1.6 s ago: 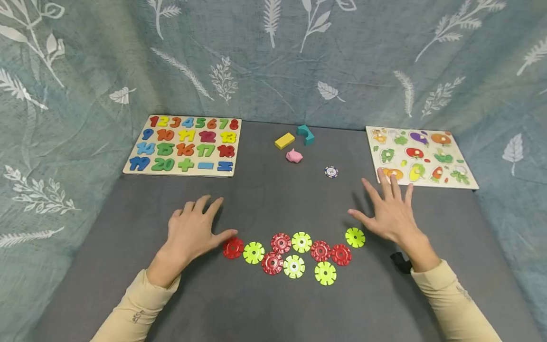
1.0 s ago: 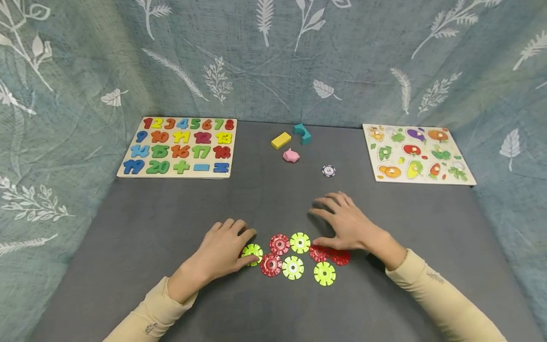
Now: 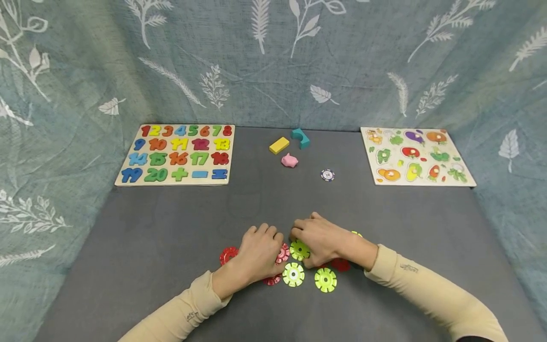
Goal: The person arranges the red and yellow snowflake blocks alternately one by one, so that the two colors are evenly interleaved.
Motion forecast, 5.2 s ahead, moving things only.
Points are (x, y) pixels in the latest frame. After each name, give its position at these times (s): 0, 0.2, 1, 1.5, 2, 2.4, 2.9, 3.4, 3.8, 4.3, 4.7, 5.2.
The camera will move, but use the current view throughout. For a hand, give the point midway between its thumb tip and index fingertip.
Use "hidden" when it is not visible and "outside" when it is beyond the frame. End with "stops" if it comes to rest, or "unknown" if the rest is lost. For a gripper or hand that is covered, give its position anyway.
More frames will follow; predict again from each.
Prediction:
red snowflake block: (281, 252) (281, 252) (282, 253) (280, 252) (275, 241) (250, 219) (210, 206) (198, 207) stops
yellow snowflake block: (300, 250) (300, 250) (300, 251) (299, 251) (299, 251) (299, 251) (298, 252) (298, 253) (297, 253) (293, 246) (270, 223) (241, 206)
left hand: (270, 252) (270, 253) (270, 254) (268, 251) (262, 241) (238, 219) (201, 208) (191, 209) stops
right hand: (289, 249) (288, 250) (287, 250) (286, 250) (287, 251) (286, 251) (286, 251) (286, 252) (287, 253) (282, 246) (259, 224) (232, 207)

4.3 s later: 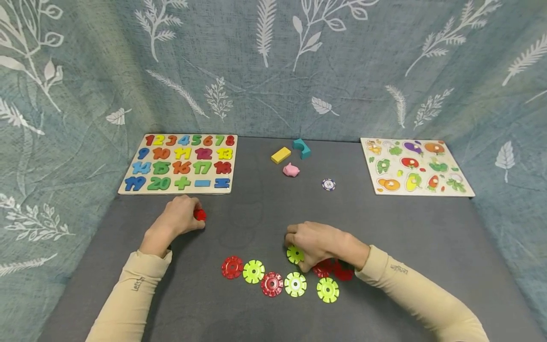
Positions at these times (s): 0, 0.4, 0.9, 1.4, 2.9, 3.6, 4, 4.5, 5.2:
yellow snowflake block: (296, 254) (273, 231) (244, 214) (230, 213) (215, 215) (217, 214) stops
left hand: (194, 215) (194, 214) (194, 216) (195, 216) (193, 216) (208, 210) (213, 212) stops
right hand: (284, 254) (262, 232) (234, 215) (222, 214) (205, 215) (218, 210) (231, 210) (258, 220) (295, 241)

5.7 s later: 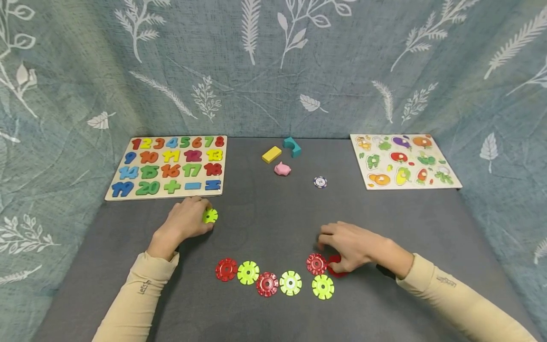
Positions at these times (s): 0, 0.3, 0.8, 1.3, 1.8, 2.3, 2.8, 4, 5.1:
red snowflake block: (337, 266) (337, 267) (338, 267) (337, 268) (330, 257) (311, 240) (291, 230) (244, 219) (227, 219)
right hand: (314, 255) (323, 265) (324, 265) (323, 264) (318, 255) (299, 240) (280, 230) (236, 217) (219, 217)

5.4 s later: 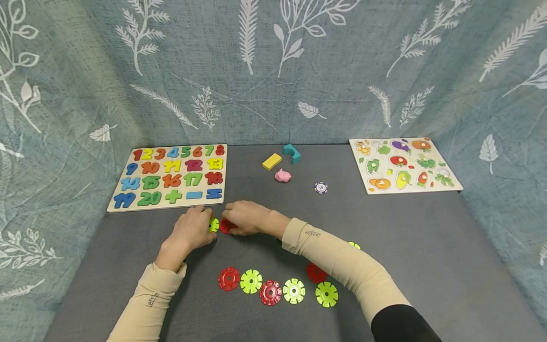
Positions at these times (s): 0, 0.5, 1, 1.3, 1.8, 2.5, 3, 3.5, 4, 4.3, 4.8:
left hand: (205, 225) (205, 224) (209, 224) (220, 222) (227, 220) stops
right hand: (218, 224) (218, 225) (224, 224) (233, 222) (248, 220) (269, 231) (283, 249) (300, 274) (309, 292) (311, 293) (314, 295)

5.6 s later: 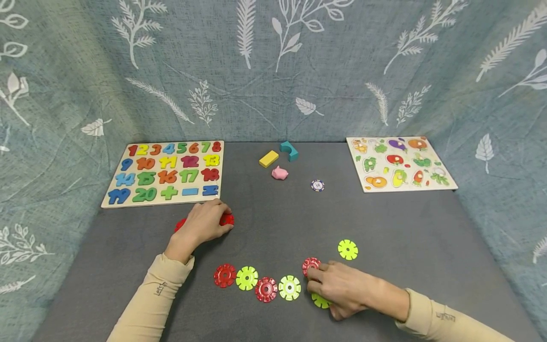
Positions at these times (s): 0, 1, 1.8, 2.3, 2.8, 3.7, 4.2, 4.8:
yellow snowflake block: (321, 299) (312, 269) (287, 239) (270, 229) (260, 222) (245, 221) stops
right hand: (311, 292) (301, 266) (277, 239) (259, 229) (249, 223) (235, 221) stops

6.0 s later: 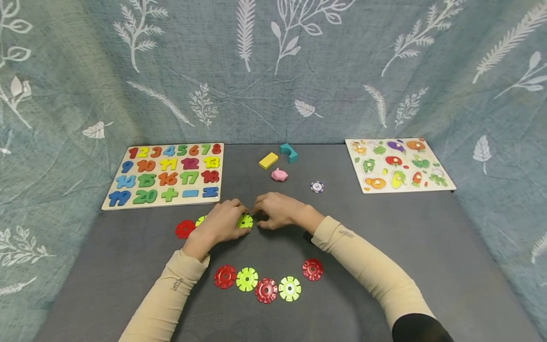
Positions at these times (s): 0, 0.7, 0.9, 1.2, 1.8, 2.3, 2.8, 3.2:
right hand: (246, 217) (261, 217) (269, 220) (282, 227) (299, 241) (300, 264) (300, 270) (300, 271)

